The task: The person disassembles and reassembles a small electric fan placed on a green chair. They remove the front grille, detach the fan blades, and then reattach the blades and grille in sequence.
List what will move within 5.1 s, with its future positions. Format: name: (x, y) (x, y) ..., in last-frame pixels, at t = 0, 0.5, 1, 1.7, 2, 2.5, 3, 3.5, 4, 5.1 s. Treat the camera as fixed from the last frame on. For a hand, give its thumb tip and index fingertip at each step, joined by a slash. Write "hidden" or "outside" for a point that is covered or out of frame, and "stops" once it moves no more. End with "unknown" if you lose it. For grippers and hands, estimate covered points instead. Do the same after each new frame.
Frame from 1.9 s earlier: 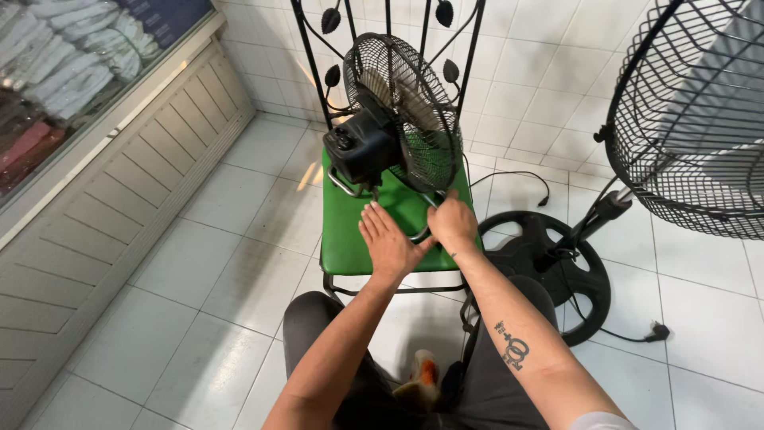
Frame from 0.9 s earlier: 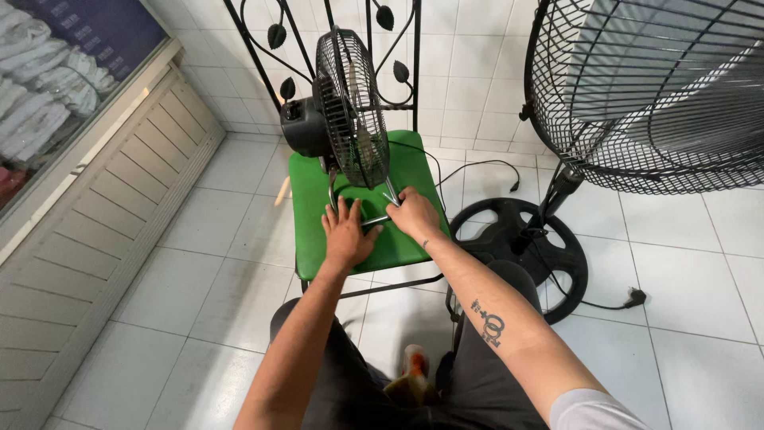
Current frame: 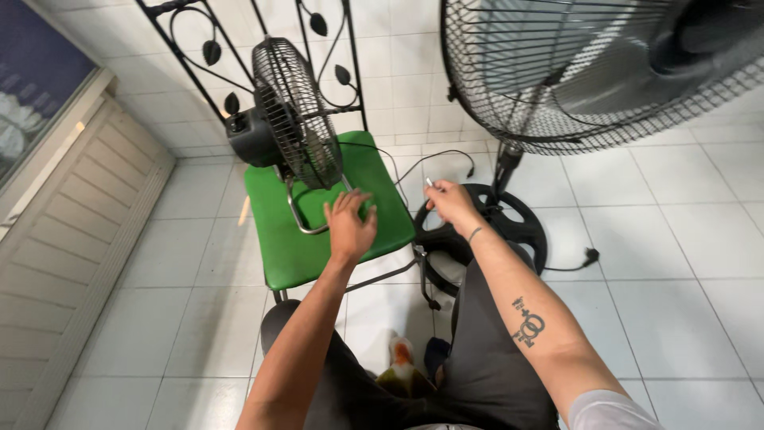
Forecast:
black-handled screwdriver: (432, 188) (619, 183) (724, 92) (759, 43) outside outside outside outside (697, 188) (642, 236)
large black wire front grille: (621, 66) (621, 66) outside outside outside outside outside outside (751, 120) (538, 256)
left hand: (374, 211)/(369, 196) (466, 102)/(444, 76) (482, 64)/(456, 52) (498, 65)/(462, 56) (517, 61)/(457, 8) (502, 52)/outside (489, 64)/(452, 8) (522, 7)/outside (534, 183)/(521, 130) (415, 215)/(410, 196)
right hand: (425, 188)/(425, 194) (643, 143)/(623, 147) outside/(752, 37) outside outside outside outside outside (750, 155)/(733, 155) (656, 206)/(625, 195)

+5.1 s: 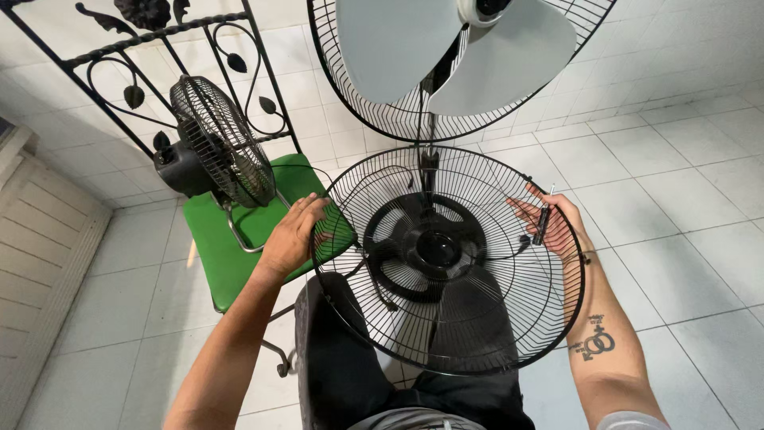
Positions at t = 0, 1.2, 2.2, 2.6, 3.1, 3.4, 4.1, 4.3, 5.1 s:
black-handled screwdriver: (542, 223) (595, 220) (648, 241) (690, 276) (697, 307) (708, 323) (686, 329) (686, 334) (712, 323)
large black wire front grille: (444, 254) (497, 248) (593, 234) (573, 256) (563, 246) (572, 255) (562, 262) (562, 265) (573, 268)
left hand: (330, 232)/(322, 215) (382, 243)/(361, 208) (452, 241)/(435, 203) (440, 242)/(449, 208) (433, 226)/(447, 168) (445, 192)/(450, 180) (433, 161)/(442, 172) (434, 159)/(446, 174) (479, 224)/(479, 203)
right hand: (546, 195)/(524, 190) (609, 189)/(579, 185) (710, 211)/(651, 199) (727, 250)/(676, 235) (697, 289)/(696, 255) (711, 307)/(714, 272) (695, 317)/(695, 288) (697, 322)/(697, 293) (713, 284)/(689, 285)

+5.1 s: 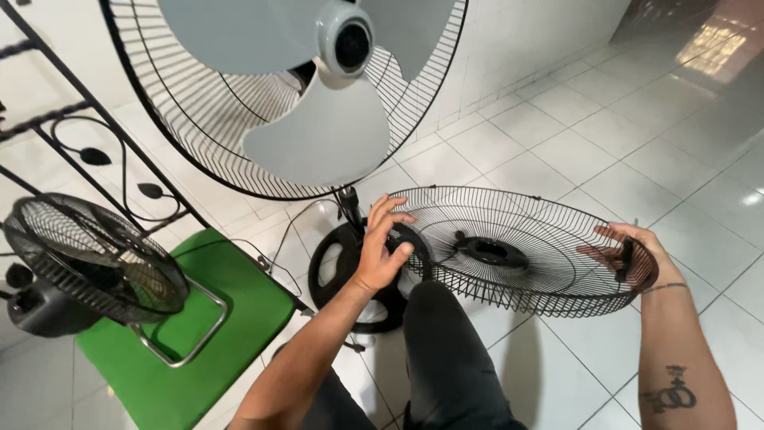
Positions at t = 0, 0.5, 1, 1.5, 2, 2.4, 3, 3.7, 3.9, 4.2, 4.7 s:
black-handled screwdriver: (627, 254) (620, 202) (565, 128) (511, 124) (510, 82) (507, 85) (507, 91) (505, 95) (506, 94) (504, 96) (492, 96)
large black wire front grille: (507, 251) (481, 177) (418, 127) (391, 82) (376, 32) (385, 30) (386, 39) (385, 41) (386, 44) (386, 47) (392, 41)
left hand: (411, 245)/(406, 223) (320, 184)/(326, 216) (231, 166)/(259, 209) (176, 139)/(222, 178) (170, 84)/(134, 60) (212, 63)/(131, 36) (215, 66)/(142, 43) (216, 78)/(148, 57) (217, 79)/(146, 57) (220, 86)/(149, 62) (227, 64)/(139, 27)
right hand: (616, 222)/(600, 228) (620, 153)/(610, 175) (567, 86)/(554, 80) (522, 73)/(496, 81) (522, 13)/(493, 33) (523, 15)/(495, 31) (521, 20)/(493, 38) (517, 23)/(491, 41) (517, 23)/(490, 41) (517, 24)/(491, 40) (507, 26)/(480, 46)

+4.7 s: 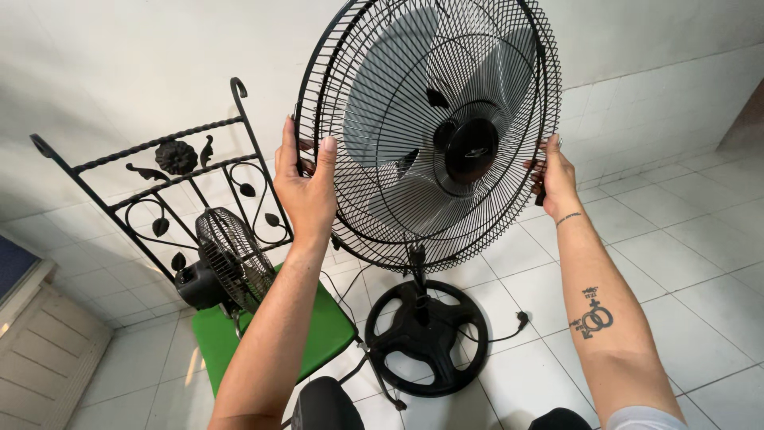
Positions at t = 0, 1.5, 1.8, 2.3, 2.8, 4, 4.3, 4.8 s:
left hand: (332, 142)/(290, 118) (323, 150)/(290, 130) (326, 154)/(292, 131) (325, 161)/(291, 137) (333, 160)/(293, 138) (303, 124)/(290, 147) (302, 128)/(297, 138) (300, 125)/(300, 130)

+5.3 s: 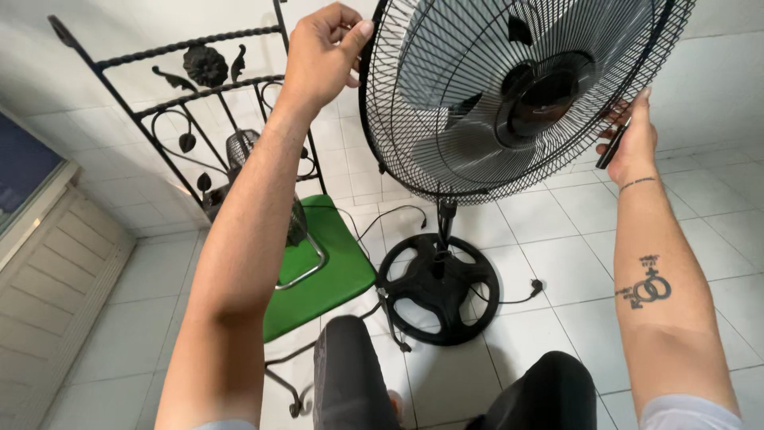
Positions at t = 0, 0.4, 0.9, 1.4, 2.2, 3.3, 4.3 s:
black-handled screwdriver: (614, 145) (663, 146) outside (704, 103) (650, 147) (668, 119) (681, 88)
large black wire front grille: (531, 86) (598, 72) (626, 53) (556, 91) (550, 113) (555, 103) (556, 80)
large black pedestal fan: (480, 122) (480, 122) (538, 99) (502, 122) (498, 144) (495, 139) (487, 120)
left hand: (367, 25)/(366, 36) (364, 21)/(357, 47) (404, 36)/(408, 56) (361, 89)/(375, 105) (361, 99)/(374, 108) (366, 116)/(375, 122) (372, 17)/(413, 78)
right hand: (650, 90)/(613, 108) (707, 80)/(657, 99) outside/(749, 65) (678, 58)/(674, 73) (639, 100)/(623, 111) (648, 73)/(635, 85) (657, 38)/(645, 63)

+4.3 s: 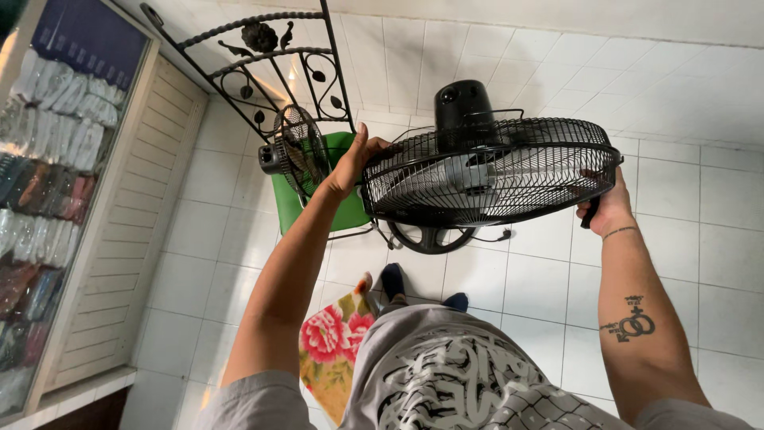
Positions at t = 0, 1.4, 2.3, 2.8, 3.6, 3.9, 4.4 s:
black-handled screwdriver: (591, 210) (638, 188) (629, 151) (633, 161) (648, 158) (646, 167) (635, 148)
large black wire front grille: (492, 189) (524, 194) (559, 177) (556, 176) (550, 178) (525, 190) (510, 200)
large black pedestal fan: (468, 153) (529, 145) (592, 131) (589, 132) (582, 137) (570, 147) (507, 165)
left hand: (362, 125)/(394, 152) (574, 194)/(584, 124) (601, 177)/(614, 114) (598, 175)/(604, 112) (607, 178)/(611, 120) (633, 171)/(626, 116) (445, 195)/(411, 145)
right hand: (611, 156)/(587, 175) (648, 159)/(626, 158) (619, 151)/(618, 147) (621, 146)/(610, 154) (628, 138)/(624, 154) (625, 145)/(614, 154) (605, 139)/(613, 142)

